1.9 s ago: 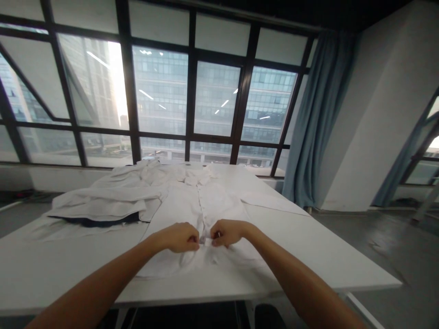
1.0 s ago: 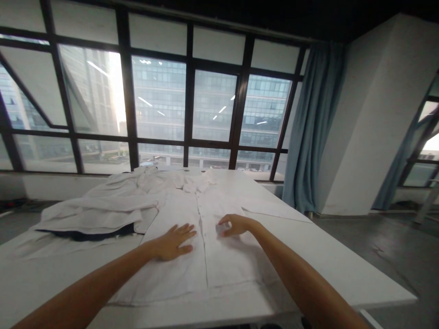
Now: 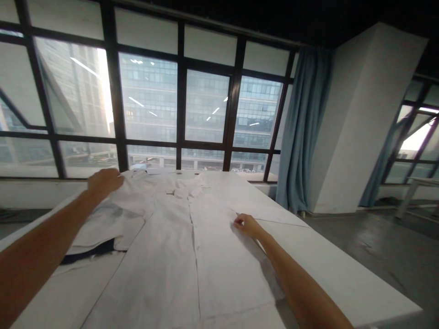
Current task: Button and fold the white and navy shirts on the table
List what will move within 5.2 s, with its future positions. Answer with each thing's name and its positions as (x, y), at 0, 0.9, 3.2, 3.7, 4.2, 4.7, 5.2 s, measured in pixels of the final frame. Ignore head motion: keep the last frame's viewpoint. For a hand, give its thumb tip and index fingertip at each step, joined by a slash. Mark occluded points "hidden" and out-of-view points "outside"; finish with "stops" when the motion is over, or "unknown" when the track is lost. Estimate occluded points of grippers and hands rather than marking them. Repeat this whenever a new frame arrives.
white button-up shirt: (193, 242) (194, 244) (192, 254) (192, 251) (191, 246) (193, 250) (194, 244)
left hand: (132, 178)/(128, 182) (164, 224)/(160, 223) (163, 203)/(158, 204) (170, 194)/(163, 197) (171, 193)/(166, 190) (178, 201)/(175, 196) (175, 225)/(175, 216)
right hand: (235, 224)/(235, 225) (218, 227)/(218, 230) (233, 263)/(225, 246) (225, 247)/(225, 245) (226, 239)/(224, 235) (243, 213)/(245, 218) (261, 209)/(259, 210)

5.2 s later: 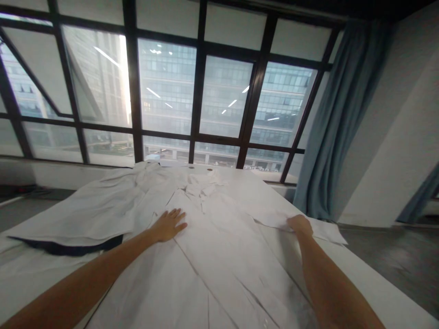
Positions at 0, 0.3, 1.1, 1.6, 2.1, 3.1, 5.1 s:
white button-up shirt: (204, 249) (205, 255) (201, 252) (200, 253) (199, 255) (200, 254) (208, 238)
left hand: (185, 225)/(186, 215) (179, 211)/(182, 211) (172, 235)/(171, 197) (170, 256)/(178, 232) (158, 275)/(164, 258) (157, 271)/(153, 259) (226, 190)/(224, 192)
right hand: (284, 218)/(280, 219) (264, 192)/(260, 189) (229, 238)/(228, 232) (238, 231)/(240, 222) (239, 232)/(242, 221) (241, 231)/(246, 223) (251, 220)/(250, 219)

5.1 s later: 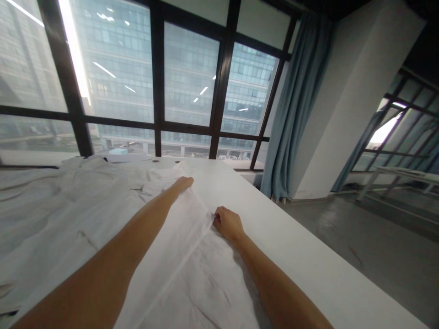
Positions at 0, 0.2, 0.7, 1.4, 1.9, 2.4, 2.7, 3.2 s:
white button-up shirt: (168, 247) (169, 247) (171, 248) (171, 249) (171, 250) (174, 247) (179, 242) (168, 249)
right hand: (217, 217)/(216, 216) (217, 217)/(216, 216) (219, 217)/(217, 216) (219, 217)/(218, 215) (220, 218)/(219, 217) (222, 215)/(221, 217) (225, 215)/(223, 216) (207, 226)/(205, 216)

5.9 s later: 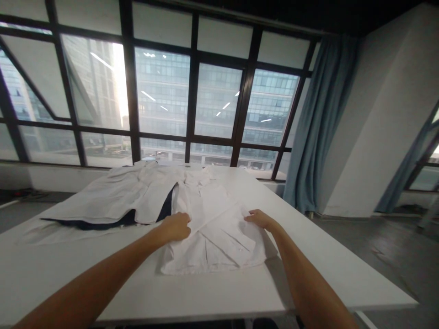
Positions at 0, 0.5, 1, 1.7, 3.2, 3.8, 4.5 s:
white button-up shirt: (209, 224) (210, 225) (210, 225) (212, 222) (204, 220) stops
left hand: (184, 229)/(186, 225) (201, 219)/(199, 226) (193, 214)/(193, 206) (193, 197)/(192, 192) (198, 233)/(198, 222) (199, 246)/(200, 224) (200, 268)/(201, 251)
right hand: (245, 219)/(244, 219) (244, 216)/(242, 219) (249, 215)/(251, 207) (194, 270)/(182, 233) unknown

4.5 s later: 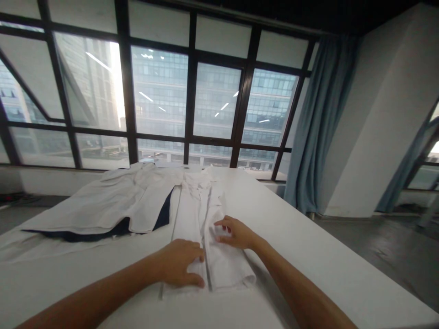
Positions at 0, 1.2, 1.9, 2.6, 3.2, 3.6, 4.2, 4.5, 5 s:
white button-up shirt: (203, 230) (205, 246) (200, 229) (199, 228) (201, 227) (199, 230) (199, 226) (199, 223) (200, 234)
left hand: (202, 285)/(202, 264) (202, 236)/(195, 245) (211, 215)/(210, 217) (204, 213)/(200, 214) (208, 197)/(209, 197) unknown
right hand: (217, 241)/(214, 226) (232, 220)/(225, 216) (220, 187)/(215, 188) (212, 191)/(211, 191) (213, 188)/(212, 184) (208, 193)/(205, 192) (206, 196)/(208, 192) (205, 202)/(210, 192) (201, 212)/(204, 204)

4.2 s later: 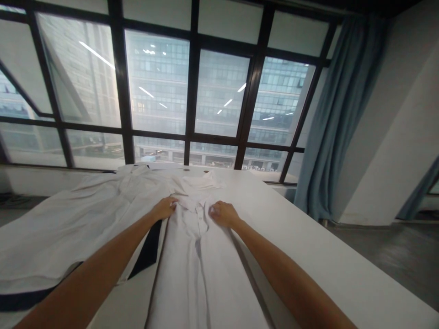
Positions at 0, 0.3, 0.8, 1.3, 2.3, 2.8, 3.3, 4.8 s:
white button-up shirt: (199, 256) (199, 250) (201, 277) (200, 270) outside (193, 264) (194, 249) (193, 270)
left hand: (175, 205)/(179, 202) (180, 205)/(186, 198) (190, 246)/(185, 229) (186, 231)/(186, 220) outside (166, 235)/(152, 254) (170, 216)/(167, 218) (183, 238)/(177, 225)
right hand: (209, 214)/(211, 207) (207, 222)/(214, 206) (203, 243)/(206, 226) (213, 229)/(212, 219) outside (212, 239)/(225, 249) unknown

